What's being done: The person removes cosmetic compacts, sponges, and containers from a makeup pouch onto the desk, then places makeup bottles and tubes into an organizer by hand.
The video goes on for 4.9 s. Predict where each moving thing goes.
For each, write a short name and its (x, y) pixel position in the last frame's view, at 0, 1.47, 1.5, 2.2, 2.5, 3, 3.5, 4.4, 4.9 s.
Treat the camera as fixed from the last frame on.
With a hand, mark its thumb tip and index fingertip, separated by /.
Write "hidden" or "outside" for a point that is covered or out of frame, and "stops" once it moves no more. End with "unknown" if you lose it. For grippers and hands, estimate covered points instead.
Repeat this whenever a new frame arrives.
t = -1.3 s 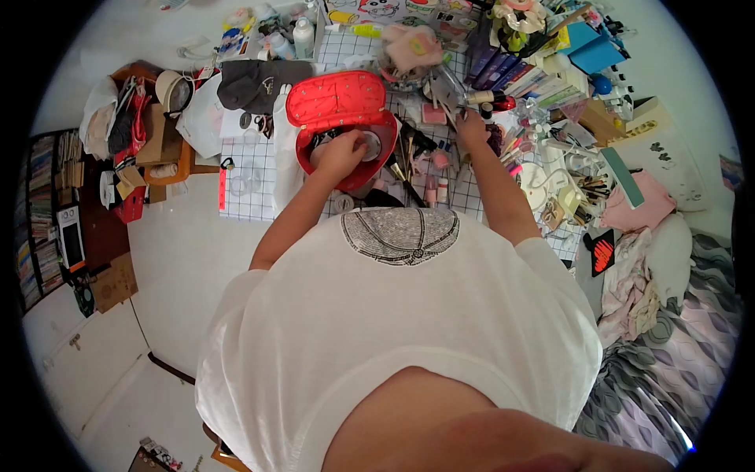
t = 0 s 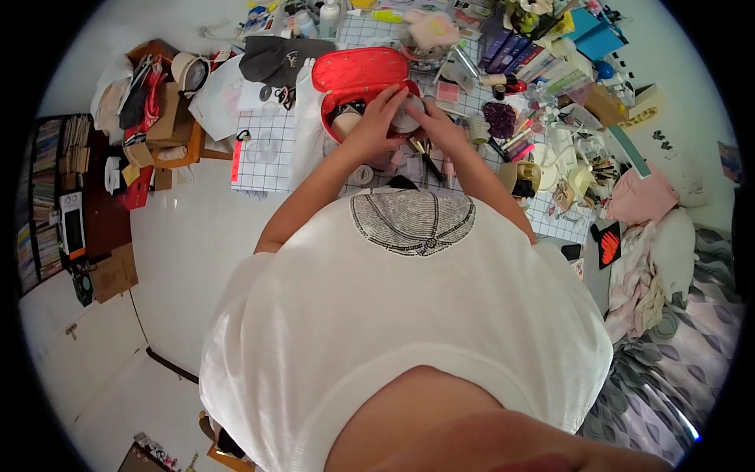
clear round powder jar: (407, 114) (391, 112) (391, 111) (390, 108) (388, 110) (386, 111) (384, 114) (348, 129) (382, 114)
left hand: (404, 139)/(408, 92) (385, 111)/(380, 100) (384, 108)/(381, 99) (386, 102)/(385, 96) (382, 104)/(382, 99) (379, 106)/(379, 102) (380, 112)/(381, 106) (346, 122)/(347, 112) (340, 123)/(338, 110)
right hand: (409, 107)/(406, 105) (453, 83)/(460, 68) (453, 82)/(462, 66) (443, 88)/(460, 68) (438, 87)/(454, 67) (438, 86)/(452, 61) (462, 72)/(451, 74) (364, 121)/(364, 112) (430, 115)/(431, 106)

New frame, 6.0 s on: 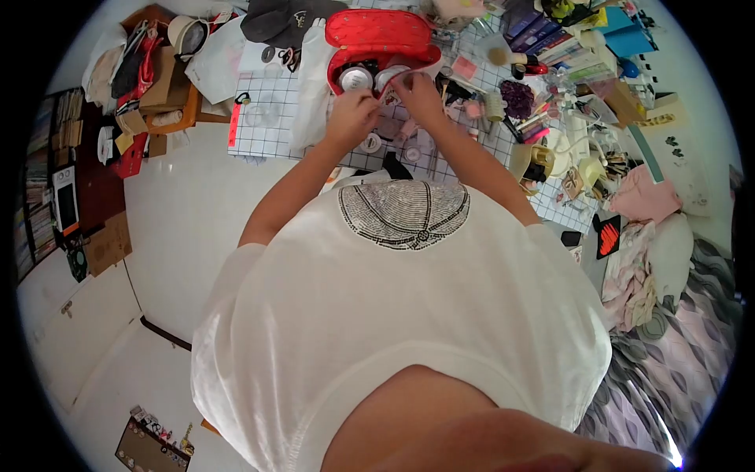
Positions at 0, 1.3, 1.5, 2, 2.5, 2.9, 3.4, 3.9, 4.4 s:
red makeup pouch: (382, 53) (385, 59) (383, 59) (383, 61) (385, 39) (391, 16) (396, 21) (351, 14) (315, 24)
left hand: (377, 116)/(378, 105) (385, 91)/(379, 68) (381, 87)/(379, 68) (344, 79)/(341, 65) (327, 53)/(335, 32) (342, 26)/(344, 3) (343, 31)/(347, 8) (294, 42)/(295, 14) (279, 50)/(275, 36)
right hand: (394, 89)/(408, 80) (472, 114)/(470, 113) (476, 115)/(475, 114) (433, 76)/(448, 69) (445, 59)/(445, 42) (448, 35)/(448, 21) (452, 42)/(450, 26) (422, 22)/(416, 4) (371, 22)/(377, 2)

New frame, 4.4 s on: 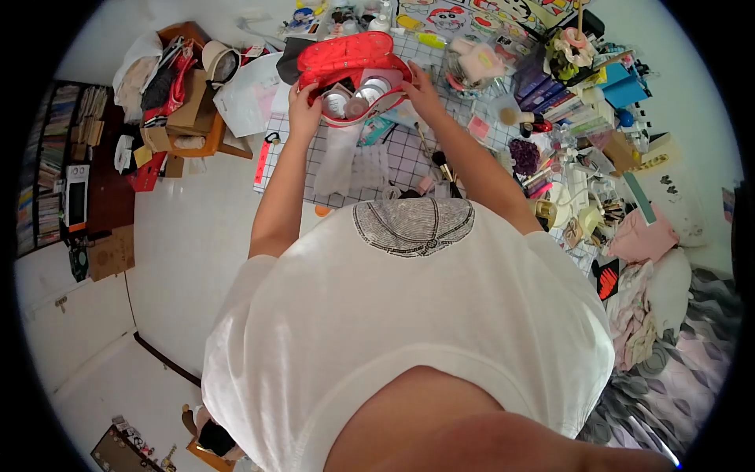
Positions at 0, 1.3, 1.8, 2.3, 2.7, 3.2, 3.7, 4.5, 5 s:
red makeup pouch: (353, 78) (352, 78) (354, 81) (368, 81) (373, 72) (344, 76) stops
olive translucent organizer: (544, 214) (544, 214) (544, 214) (544, 214) (544, 214) (544, 214) (544, 214) (530, 223) (527, 216)
left hand: (318, 98)/(315, 83) (347, 123)/(347, 117) (348, 148)/(336, 129) (343, 157)/(328, 125) (338, 158)/(335, 129) (337, 158)/(336, 131) (357, 150)/(355, 129) (473, 178)/(477, 167) (488, 184)/(490, 174)
right hand: (402, 82)/(408, 63) (433, 142)/(435, 139) (378, 91)/(400, 80) (416, 92)/(411, 80) (418, 89)/(415, 74) (384, 92)/(385, 77) (398, 101)/(401, 93) (536, 199)/(545, 190) (530, 206)/(544, 198)

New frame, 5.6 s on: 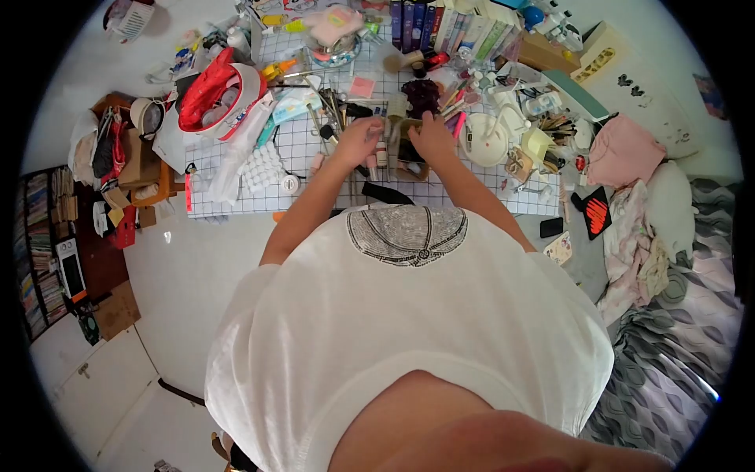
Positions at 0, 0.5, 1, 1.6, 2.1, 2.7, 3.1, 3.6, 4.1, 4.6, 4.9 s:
olive translucent organizer: (412, 151) (399, 145) stops
beige foundation bottle: (412, 58) (412, 58) (412, 58) (412, 58) (412, 58) (412, 65) (416, 69) (419, 65) (399, 103) (397, 119) (395, 118)
black bottle cap: hidden (418, 65) (418, 65) (418, 65) (418, 65) (429, 67) (436, 68) (445, 70) (437, 86) (426, 106) (421, 107)
left hand: (377, 134)/(378, 123) (385, 127)/(386, 111) (381, 121)/(380, 108) (385, 122)/(383, 115) (367, 105)/(370, 100) (406, 73)/(412, 58) (408, 78)/(406, 66) (410, 68)/(411, 77) (404, 117)/(395, 107) (401, 132)/(393, 119) (400, 130)/(391, 117)
right hand: (407, 128)/(426, 120) (406, 122)/(411, 113) (405, 124)/(408, 107) (409, 123)/(412, 110) (415, 118)/(422, 106) (416, 78)/(421, 60) (423, 78)/(427, 66) (450, 71)/(455, 67) (447, 82)/(438, 77) (431, 103)/(424, 92) (427, 101)/(421, 91)

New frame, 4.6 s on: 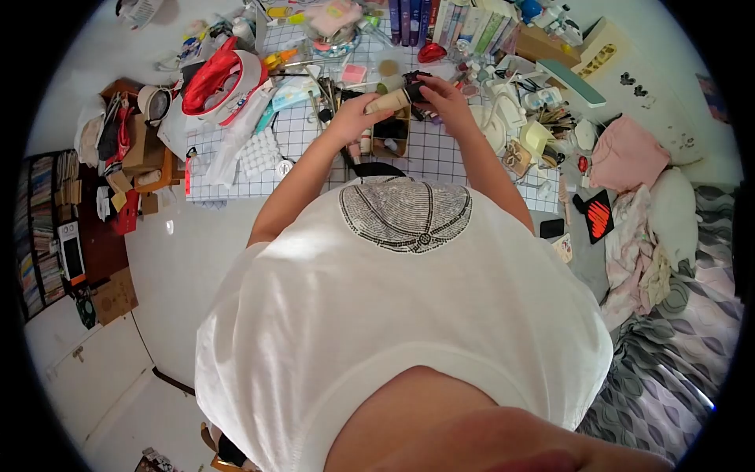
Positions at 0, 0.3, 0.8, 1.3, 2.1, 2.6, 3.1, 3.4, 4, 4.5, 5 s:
black bottle cap: (416, 90) (412, 90) (401, 78) hidden hidden hidden hidden hidden hidden hidden hidden
left hand: (391, 114)/(384, 104) (390, 112)/(383, 101) (385, 97)/(380, 76) (382, 112)/(380, 97) (385, 115)/(380, 97) (393, 106)/(386, 99) (393, 109)/(390, 99) (393, 106)/(390, 99) (327, 119)/(330, 115) (318, 147)/(312, 140) (316, 154)/(308, 147)
right hand: (422, 87)/(416, 78) (419, 85)/(414, 77) (398, 85)/(399, 68) (384, 105)/(379, 89) (391, 116)/(382, 99) (405, 115)/(410, 108) (410, 114)/(414, 110) (413, 113)/(414, 115) (411, 110)/(425, 102) (348, 125)/(349, 118) (349, 137)/(356, 123)

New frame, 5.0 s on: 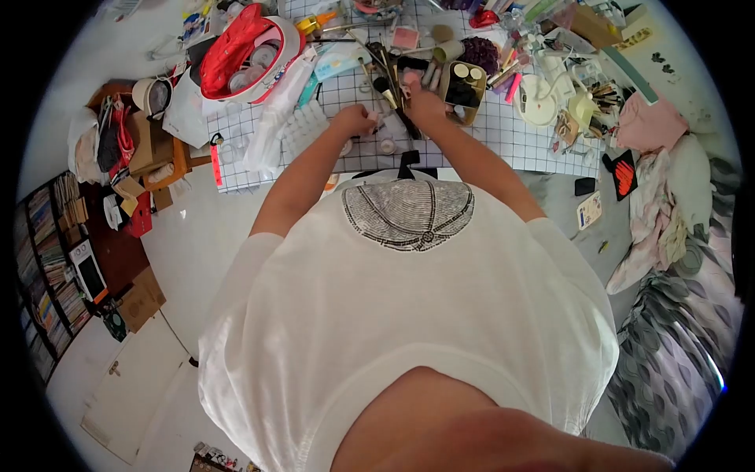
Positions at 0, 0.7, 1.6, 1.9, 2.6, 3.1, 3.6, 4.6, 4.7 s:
small pink cosmetic tube: (372, 119) (433, 84) (433, 86) (437, 84) (437, 78) (436, 73) (436, 72) (447, 79) (449, 81)
left hand: (375, 125)/(362, 119) (439, 99)/(429, 86) (441, 101)/(430, 91) (444, 100)/(433, 92) (445, 95)/(435, 86) (442, 88)/(433, 80) (441, 87)/(433, 75) (451, 94)/(441, 86) (453, 97)/(442, 88)
right hand: (410, 107)/(416, 91) (452, 91)/(457, 84) (454, 120)/(450, 113) (464, 116)/(464, 109) (450, 119)/(451, 111) (462, 118)/(458, 114) (457, 128)/(456, 128) (462, 115)/(464, 111) (467, 110)/(469, 106)

